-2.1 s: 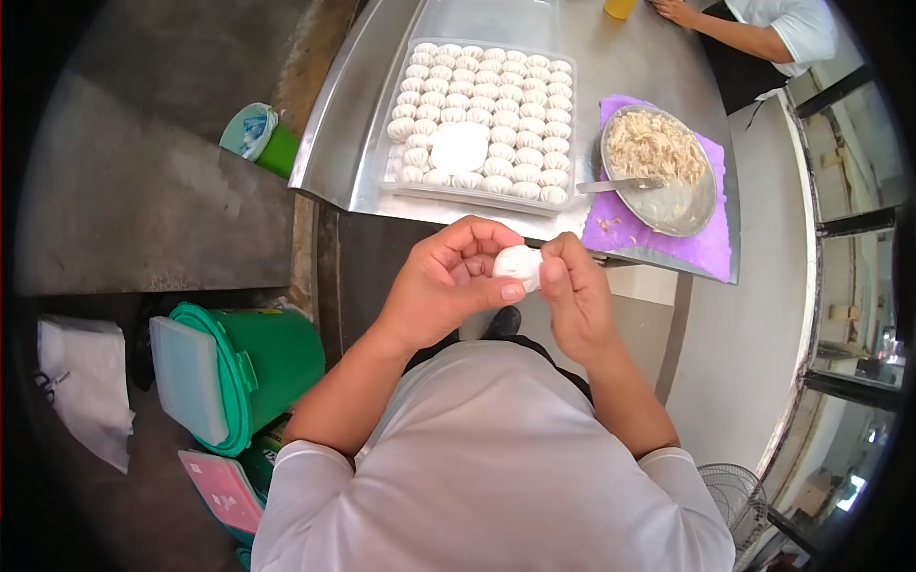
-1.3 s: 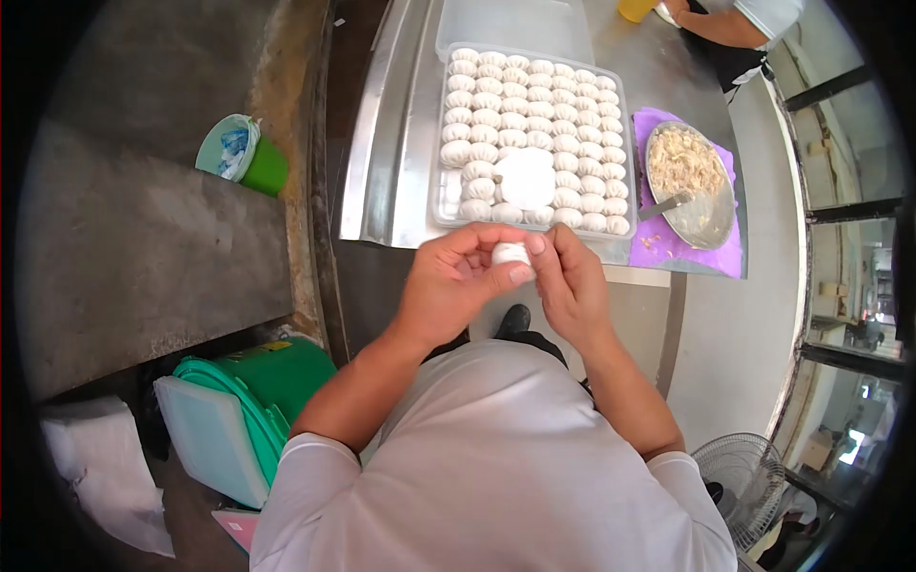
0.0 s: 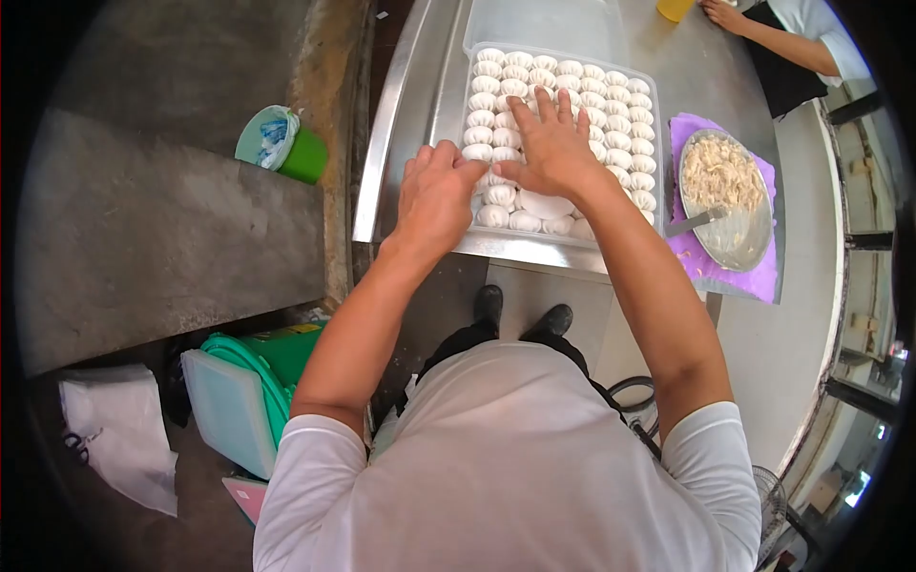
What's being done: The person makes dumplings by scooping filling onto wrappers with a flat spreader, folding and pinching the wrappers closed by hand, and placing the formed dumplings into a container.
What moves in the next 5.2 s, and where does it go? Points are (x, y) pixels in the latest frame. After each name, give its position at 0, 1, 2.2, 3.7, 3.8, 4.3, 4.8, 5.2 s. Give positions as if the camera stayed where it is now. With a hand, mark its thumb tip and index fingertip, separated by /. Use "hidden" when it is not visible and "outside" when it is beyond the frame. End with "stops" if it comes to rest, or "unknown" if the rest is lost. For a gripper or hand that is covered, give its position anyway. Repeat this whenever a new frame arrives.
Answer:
round white dumpling wrapper: (545, 202) (545, 202) (594, 216) (698, 307) (698, 312) (723, 302) (735, 310) (738, 311)
flat metal spreader: (696, 222) (696, 222) (696, 222) (696, 222) (696, 222) (696, 222) (716, 219) (720, 165)
left hand: (464, 189)/(478, 168) (457, 233)/(443, 178) (598, 219)/(602, 209) (698, 288)/(698, 287) (705, 289)/(706, 289) (730, 337)/(734, 321) (720, 252)/(740, 225) (736, 181)/(740, 172)
right hand: (502, 167)/(517, 99) (479, 168)/(478, 90) (620, 203)/(625, 185) (743, 288)/(723, 293) (742, 289)/(721, 295) (754, 301)/(732, 289) (771, 317)/(754, 295) (767, 321)/(757, 299)

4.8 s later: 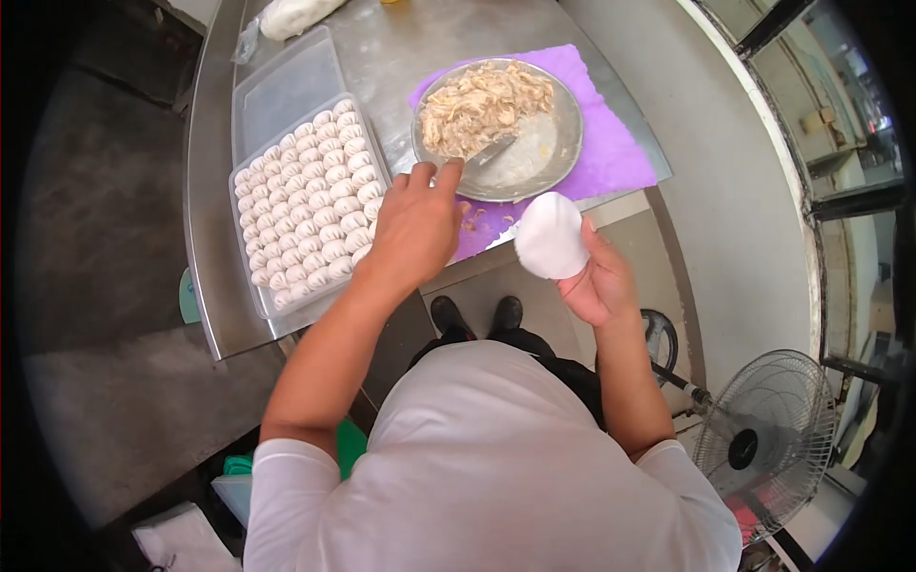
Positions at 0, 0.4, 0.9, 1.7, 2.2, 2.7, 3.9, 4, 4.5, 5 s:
round white dumpling wrapper: (551, 236) (582, 227) (546, 186) (548, 190) (546, 192) (548, 190) (548, 188) (548, 188) (550, 190) (600, 206)
flat metal spreader: (478, 159) (457, 104) (455, 103) (440, 91) (466, 76) (433, 114) (442, 130) (438, 98) (502, 104) (482, 180)
left hand: (455, 202)/(455, 159) (429, 120)/(446, 102) (412, 114)/(445, 101) (400, 103)/(433, 92) (427, 82)/(449, 77) (397, 117)/(420, 110) (402, 134)/(420, 131) (405, 109)/(417, 103) (475, 101)/(490, 99) (428, 186)/(465, 173)
right hand: (593, 218)/(555, 207) (613, 219)/(588, 202) (573, 171)/(549, 162) (576, 175)/(549, 165) (574, 176)/(547, 165) (575, 176)/(549, 164) (577, 173)/(549, 163) (577, 172)/(549, 164) (578, 175)/(554, 163) (638, 201)/(611, 186)

